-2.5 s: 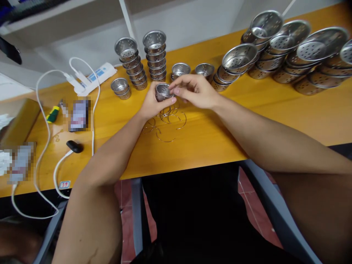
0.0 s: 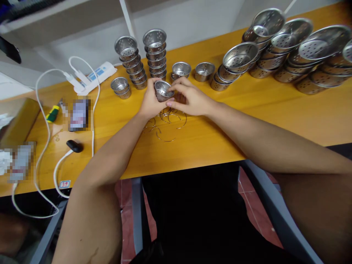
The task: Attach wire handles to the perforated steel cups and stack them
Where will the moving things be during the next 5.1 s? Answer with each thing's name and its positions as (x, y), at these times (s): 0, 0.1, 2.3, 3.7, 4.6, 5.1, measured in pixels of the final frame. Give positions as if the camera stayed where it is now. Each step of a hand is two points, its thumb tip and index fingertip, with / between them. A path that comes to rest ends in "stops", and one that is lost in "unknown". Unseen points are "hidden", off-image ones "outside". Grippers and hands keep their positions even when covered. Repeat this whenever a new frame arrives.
perforated steel cup: (163, 91) (163, 91) (202, 65) (209, 63) stops
perforated steel cup: hidden hidden (180, 82) (161, 88) (156, 85) (157, 86)
perforated steel cup: (181, 70) (181, 70) (181, 70) (172, 72) (175, 81) (175, 81)
left hand: (173, 102)/(161, 80) (174, 103)/(162, 80) (171, 100)/(168, 84) (170, 97)/(156, 74) (163, 89)/(150, 67) (165, 92)/(153, 73)
right hand: (166, 107)/(164, 94) (165, 109)/(163, 96) (176, 104)/(170, 79) (173, 81)/(171, 74) (188, 117)/(176, 103) (167, 116)/(162, 115)

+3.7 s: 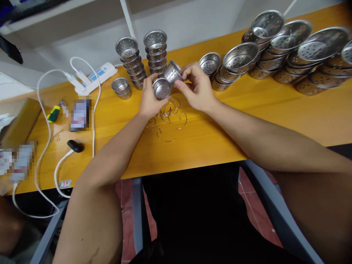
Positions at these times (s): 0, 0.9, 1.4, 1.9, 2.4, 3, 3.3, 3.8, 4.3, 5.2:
perforated steel cup: (162, 89) (156, 86) (158, 86) (159, 86) (160, 86) (162, 90) (161, 89) (164, 89) (169, 92) (169, 92)
perforated steel cup: (173, 73) (176, 82) stops
curved wire handle: hidden hidden hidden hidden (169, 99) (176, 84) (176, 84) (177, 85) stops
left hand: (170, 97)/(157, 75) (164, 89)/(151, 68) (166, 92)/(154, 74) (168, 96)/(152, 74) (169, 96)/(156, 77) (173, 100)/(162, 80) (173, 98)/(162, 79) (173, 100)/(163, 79) (178, 109)/(168, 80) (178, 107)/(169, 80)
right hand: (173, 81)/(171, 75) (188, 118)/(177, 104) (167, 116)/(163, 115) (168, 113)/(168, 114) (168, 100)/(170, 97) (173, 84)/(177, 82) (172, 85)/(173, 83) (172, 87)/(173, 84) (171, 87)/(173, 86) (173, 91)/(172, 88)

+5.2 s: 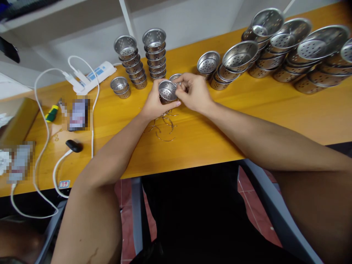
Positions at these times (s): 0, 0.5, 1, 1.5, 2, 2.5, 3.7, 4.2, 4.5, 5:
perforated steel cup: (168, 92) (168, 93) (164, 91) (165, 93) (166, 93) (165, 92) (177, 90) (195, 83) (192, 85) (202, 76)
curved wire handle: (175, 87) (174, 88) (171, 92) (168, 97) (169, 96) hidden hidden hidden hidden hidden
left hand: (177, 106)/(168, 80) (177, 107)/(168, 81) (172, 101)/(168, 85) (175, 103)/(167, 85) (176, 104)/(168, 84) (175, 103)/(167, 84) (176, 111)/(170, 80) (172, 102)/(170, 82) (173, 104)/(173, 86) (172, 104)/(173, 89)
right hand: (171, 90)/(170, 87) (169, 91)/(170, 89) (169, 93)/(170, 93) (172, 101)/(173, 97) (171, 102)/(174, 97) (169, 98)/(168, 91) (171, 104)/(165, 81) (189, 93)/(192, 77) (189, 93)/(187, 81) (177, 97)/(177, 90)

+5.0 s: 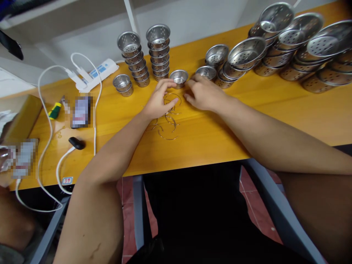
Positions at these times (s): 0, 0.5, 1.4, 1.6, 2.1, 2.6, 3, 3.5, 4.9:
perforated steel cup: (217, 55) (221, 48) stops
perforated steel cup: (206, 73) (211, 68) stops
perforated steel cup: (179, 78) (179, 78) (158, 81) (159, 81) (163, 83) (161, 82) (160, 81) (162, 82) (169, 90)
curved wire handle: hidden hidden hidden hidden hidden (168, 102) (167, 102) (178, 89) (177, 89)
left hand: (175, 102)/(177, 87) (174, 100)/(174, 81) (169, 86)/(159, 78) (169, 84)/(162, 80) (174, 87)/(167, 82) (172, 87)/(163, 78) (171, 87)/(161, 77) (172, 95)/(160, 73) (178, 99)/(175, 86)
right hand: (180, 95)/(180, 88) (183, 92)/(183, 76) (178, 101)/(172, 83) (175, 114)/(166, 102) (168, 112)/(166, 113) (173, 103)/(170, 104) (172, 105)/(171, 107) (174, 89)/(173, 89) (177, 88)/(177, 89)

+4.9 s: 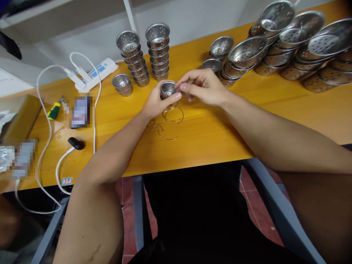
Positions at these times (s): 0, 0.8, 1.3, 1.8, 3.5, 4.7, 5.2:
perforated steel cup: (168, 89) (171, 91) (168, 87) (171, 89) (209, 64) (213, 61) (213, 61)
left hand: (178, 99)/(174, 86) (180, 103)/(175, 84) (177, 96)/(169, 77) (177, 106)/(170, 79) (177, 102)/(175, 83) (131, 75)/(117, 74) (131, 74)/(121, 73)
right hand: (177, 87)/(176, 89) (175, 95)/(179, 92) (172, 98)/(173, 84) (169, 106)/(169, 93) (168, 53)/(174, 36) (178, 98)/(177, 95) (178, 98)/(177, 95)

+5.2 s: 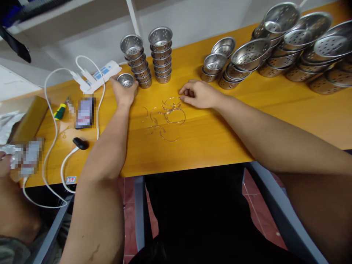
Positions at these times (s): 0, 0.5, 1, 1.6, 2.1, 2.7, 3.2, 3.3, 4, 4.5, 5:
perforated steel cup: (125, 81) (158, 79) (163, 84) (153, 82) (159, 86) (163, 87) (167, 92) (167, 92) (169, 91) (169, 91) (173, 93)
curved wire handle: hidden hidden hidden (169, 98) (176, 89) (180, 88) (182, 77) (182, 78) (182, 81) (180, 79) (180, 87)
left hand: (134, 77)/(124, 75) (172, 92)/(153, 63) (171, 94)/(161, 72) (159, 82)/(156, 76) (166, 85)/(165, 81) (173, 99)/(165, 80) (175, 105)/(170, 85) (176, 105)/(171, 86) (178, 105)/(169, 81) (178, 103)/(168, 81) (183, 109)/(172, 83)
right hand: (180, 99)/(179, 97) (173, 115)/(170, 101) (174, 106)/(175, 107) (175, 98)/(178, 99) (176, 91)/(183, 91) (178, 89)/(184, 89) (187, 75)/(190, 78) (185, 77)/(186, 78) (180, 81)/(184, 83) (176, 80)/(183, 82) (172, 87)/(179, 87)

